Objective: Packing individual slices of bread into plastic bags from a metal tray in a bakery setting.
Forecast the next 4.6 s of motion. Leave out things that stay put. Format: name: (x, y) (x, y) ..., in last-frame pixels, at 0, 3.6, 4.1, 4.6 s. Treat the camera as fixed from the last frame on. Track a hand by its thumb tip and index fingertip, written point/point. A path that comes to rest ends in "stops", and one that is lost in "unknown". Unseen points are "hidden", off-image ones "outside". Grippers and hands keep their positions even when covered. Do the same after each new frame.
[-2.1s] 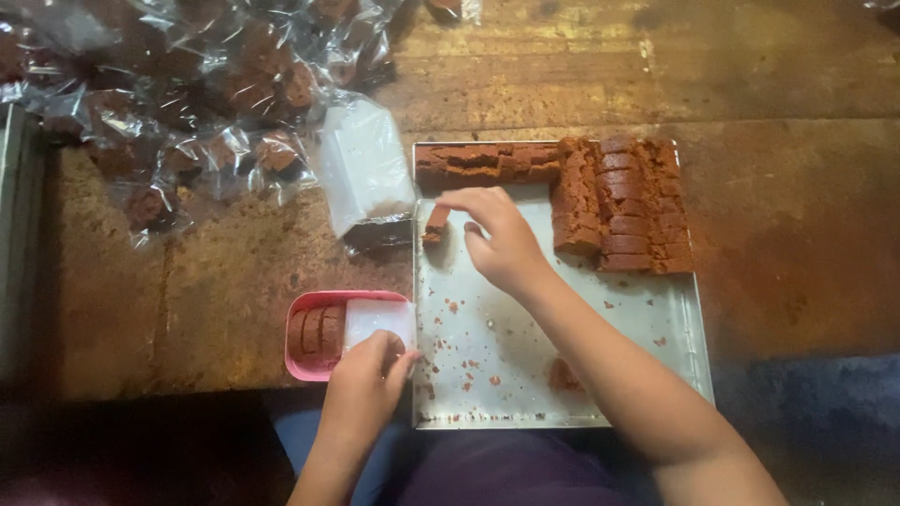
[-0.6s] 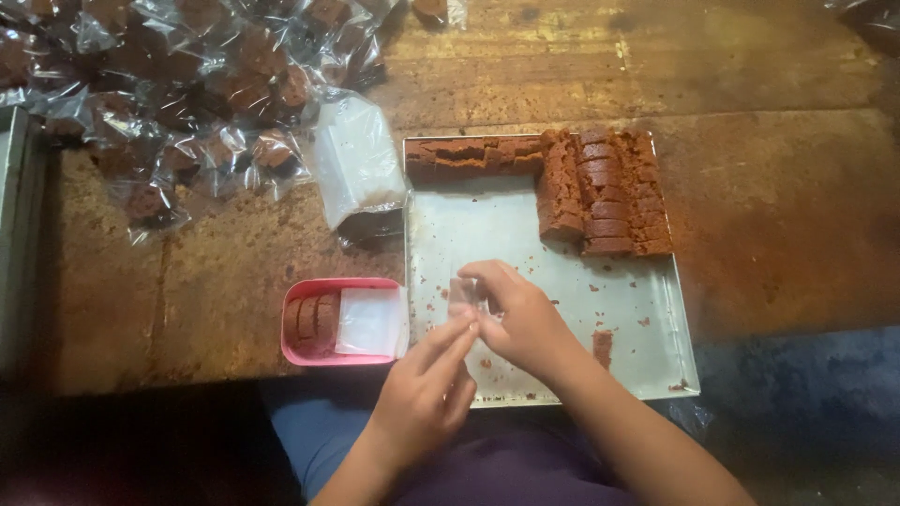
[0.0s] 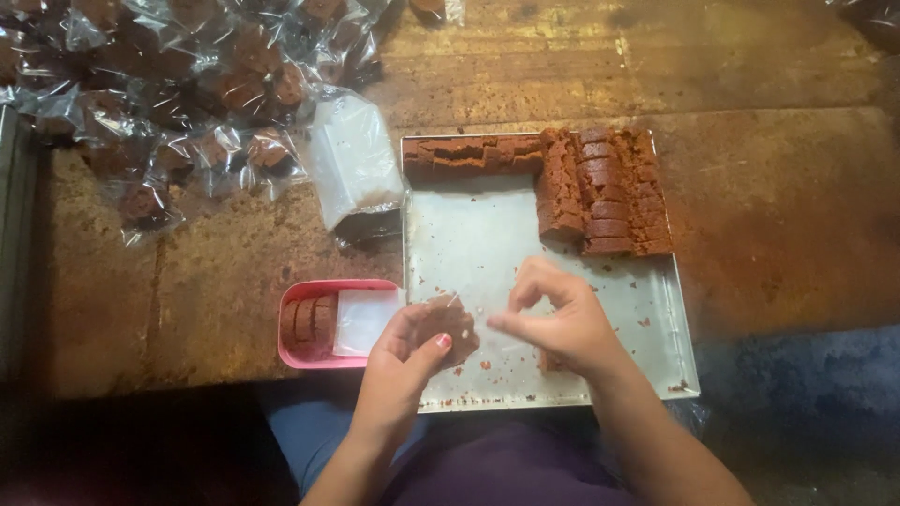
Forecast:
right hand: (489, 321)/(520, 321) (485, 189)/(477, 146) (471, 219)/(484, 160) (481, 362)/(475, 319)

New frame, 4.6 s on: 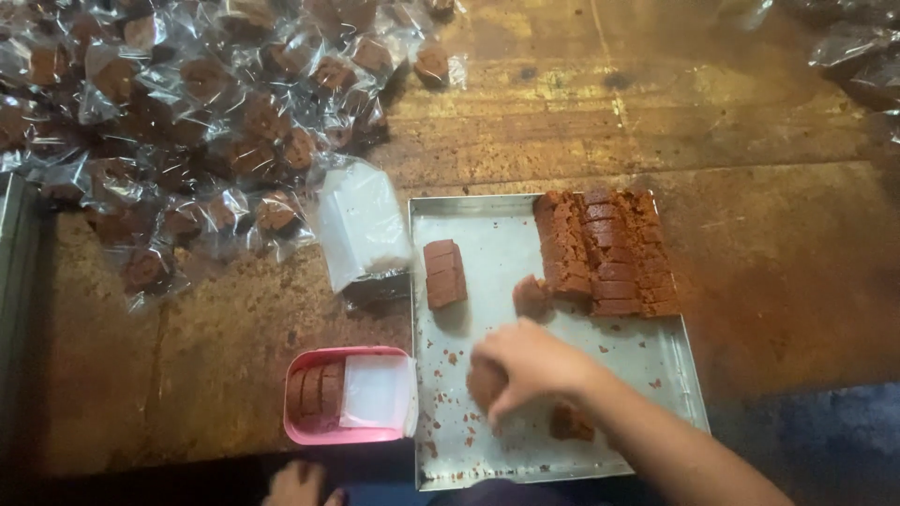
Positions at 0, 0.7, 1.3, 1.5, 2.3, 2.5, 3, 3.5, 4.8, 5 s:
brown bread slice: (440, 250) (455, 321) (505, 332) (456, 399) hidden hidden hidden hidden hidden hidden
brown bread slice: (530, 295) (530, 295) (530, 295) (530, 295) (528, 302) (515, 313) (433, 385) (486, 394) hidden hidden
brown bread slice: hidden hidden hidden hidden hidden hidden hidden hidden (479, 401) (483, 371)
brown bread slice: (487, 384) (475, 450) stops
small clear plastic bag: hidden hidden hidden hidden (383, 379) (384, 384) (410, 391) (496, 407) hidden hidden
small clear plastic bag: hidden hidden hidden hidden hidden hidden hidden hidden (429, 354) (484, 372)
left hand: (343, 495)/(322, 468) (410, 411)/(373, 431) (394, 403)/(403, 392) (410, 421)/(430, 382) (422, 410)/(403, 415) (402, 408)/(409, 397) (424, 411)/(438, 362) (501, 473)/(517, 444) (452, 404)/(469, 372) (496, 444)/(511, 413)
right hand: (490, 429)/(483, 381) (454, 330)/(460, 323) (513, 350)/(516, 319) (469, 431)/(474, 402) (534, 292)/(534, 278) (505, 338)/(524, 318) (451, 416)/(455, 410) (489, 399)/(472, 364) (483, 424)/(461, 396) (483, 375)/(473, 332)

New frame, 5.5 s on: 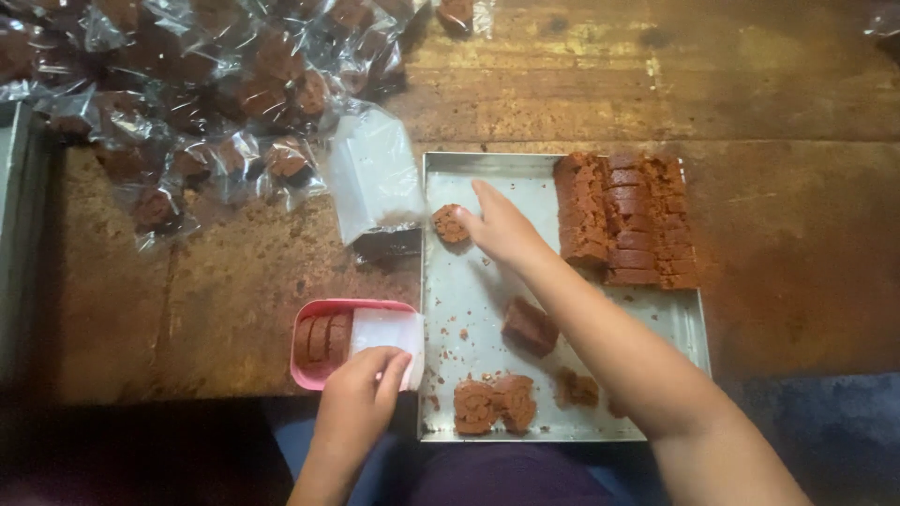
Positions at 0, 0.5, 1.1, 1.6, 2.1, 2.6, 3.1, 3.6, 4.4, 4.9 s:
brown bread slice: (451, 224) (419, 335) (395, 260) hidden hidden hidden hidden hidden hidden hidden
brown bread slice: (517, 315) (517, 315) (516, 300) (515, 289) (447, 367) hidden hidden hidden hidden hidden
brown bread slice: (530, 325) (530, 325) (530, 325) (530, 325) (530, 325) (530, 325) (481, 333) (476, 355) hidden hidden
brown bread slice: (543, 335) (543, 335) (543, 335) (543, 335) (543, 335) (543, 335) hidden hidden (552, 371) (528, 340)
small clear plastic bag: (387, 340) (399, 333) (401, 271) hidden hidden hidden hidden hidden hidden hidden
small clear plastic bag: hidden hidden (384, 341) (389, 337) (438, 353) hidden hidden hidden hidden hidden
small clear plastic bag: hidden hidden hidden hidden hidden (386, 339) (393, 343) (468, 342) hidden hidden
left hand: (403, 361)/(404, 368) (405, 361)/(418, 306) (419, 366)/(406, 342) (409, 369)/(417, 359) (432, 367)/(437, 329) (402, 383)/(412, 367) (418, 373)/(436, 330) (494, 402)/(507, 364) (377, 451)/(359, 448) (414, 372)/(408, 351)
right hand: (458, 209)/(475, 181) (426, 363)/(435, 353) (502, 335)/(472, 278) (514, 261)/(513, 254) (452, 384)/(442, 334) (532, 325)/(488, 292) (477, 345)/(496, 297) (491, 354)/(486, 304) (545, 393)/(538, 346) (531, 347)/(541, 312)

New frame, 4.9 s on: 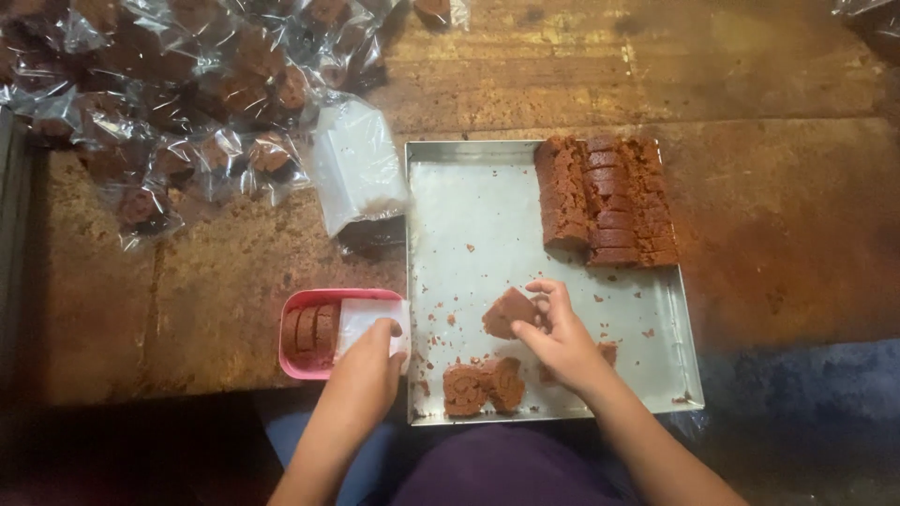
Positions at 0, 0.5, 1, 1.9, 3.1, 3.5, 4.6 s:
brown bread slice: (510, 313) (460, 327) (487, 322) hidden hidden hidden hidden
brown bread slice: (503, 384) hidden hidden (512, 361) (519, 389) hidden hidden
small clear plastic bag: (374, 327) (388, 328) (488, 327) hidden hidden hidden hidden
small clear plastic bag: hidden hidden hidden (375, 330) (516, 391) hidden hidden
small clear plastic bag: hidden hidden hidden hidden (371, 330) (373, 331) (471, 388)
left hand: (402, 355)/(395, 336) (427, 353)/(447, 305) (515, 391)/(525, 388) (387, 348)/(393, 342) (420, 362)/(433, 346) (392, 349)/(397, 342) (424, 380)/(462, 347)
right hand: (516, 323)/(525, 290) (476, 347)/(486, 329) (488, 334)/(487, 290) (510, 358)/(505, 331) (545, 371)/(488, 377) (456, 405)/(467, 365) (514, 366)/(490, 346)

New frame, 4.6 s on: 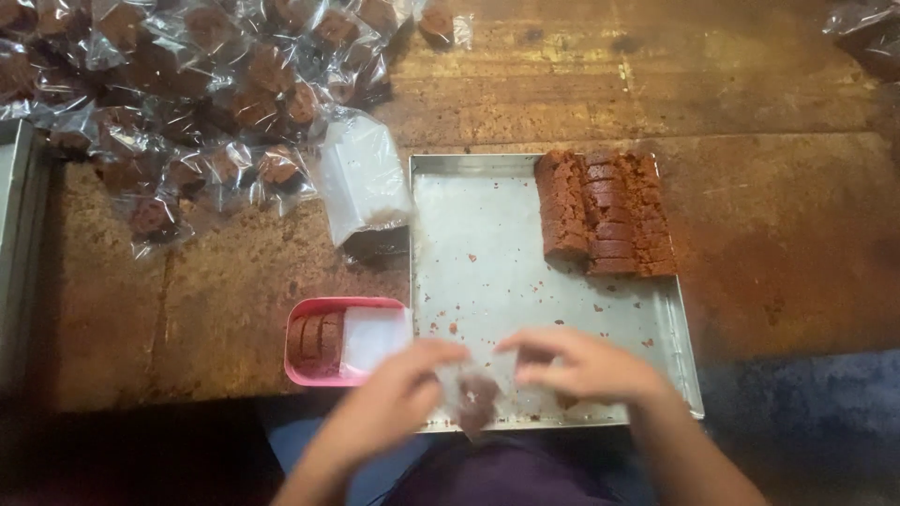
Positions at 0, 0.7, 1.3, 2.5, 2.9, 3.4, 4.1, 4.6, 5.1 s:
brown bread slice: (567, 253) (521, 276) (461, 359) hidden hidden hidden hidden hidden hidden
brown bread slice: hidden (569, 240) (569, 240) (563, 239) (449, 321) (465, 339) hidden hidden hidden
brown bread slice: hidden hidden hidden hidden hidden hidden (547, 173) (491, 329) (473, 331)
small clear plastic bag: (375, 340) (379, 337) (441, 339) hidden hidden hidden hidden hidden hidden
small clear plastic bag: hidden hidden hidden (380, 340) (387, 341) (465, 338) hidden hidden hidden
left hand: (428, 388)/(466, 356) (397, 355)/(402, 359) (437, 364)/(460, 334) (391, 357)/(396, 358) (393, 364)/(416, 320) (457, 389)/(482, 362) (387, 364)/(399, 361) (407, 351)/(426, 350) (420, 378)/(442, 328)
right hand: (517, 375)/(493, 355) (511, 292)/(517, 259) (450, 369)/(431, 350) (573, 258)/(576, 233) (452, 350)/(466, 316) (462, 337)/(454, 314) (529, 180)/(540, 142) (479, 346)/(471, 294) (473, 362)/(473, 316)

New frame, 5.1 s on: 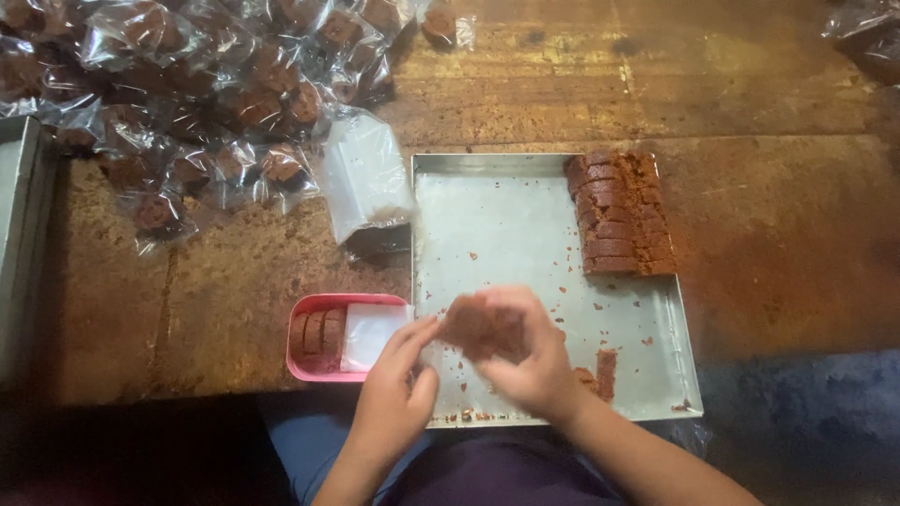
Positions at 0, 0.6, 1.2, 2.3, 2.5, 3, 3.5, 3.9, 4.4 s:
brown bread slice: (475, 325) (552, 401) hidden hidden hidden hidden hidden hidden hidden
brown bread slice: hidden (510, 329) (482, 307) hidden hidden hidden hidden hidden hidden
brown bread slice: hidden hidden hidden (474, 316) (457, 308) (445, 358) hidden hidden hidden
brown bread slice: hidden hidden hidden hidden (548, 337) (548, 337) (532, 320) (522, 309) (451, 325)
small clear plastic bag: (385, 336) (551, 403) hidden hidden hidden hidden hidden hidden hidden
small clear plastic bag: hidden hidden hidden (379, 335) (381, 332) (424, 318) hidden hidden hidden
small clear plastic bag: hidden hidden hidden hidden hidden hidden (378, 332) (387, 329) (450, 322)
left hand: (422, 372)/(443, 323) (447, 373)/(459, 354) (404, 371)/(425, 343) (391, 365)/(401, 341) (411, 350)/(412, 331) (444, 366)/(444, 329) (412, 355)/(408, 355) (403, 358)/(422, 336) (468, 361)/(474, 329)
right hand: (474, 355)/(475, 309) (552, 379)/(507, 401) (484, 333)/(479, 292) (470, 321)/(462, 335) (452, 322)/(467, 290) (451, 373)/(435, 317) (511, 311)/(501, 260) (517, 331)/(512, 292) (470, 366)/(466, 335)

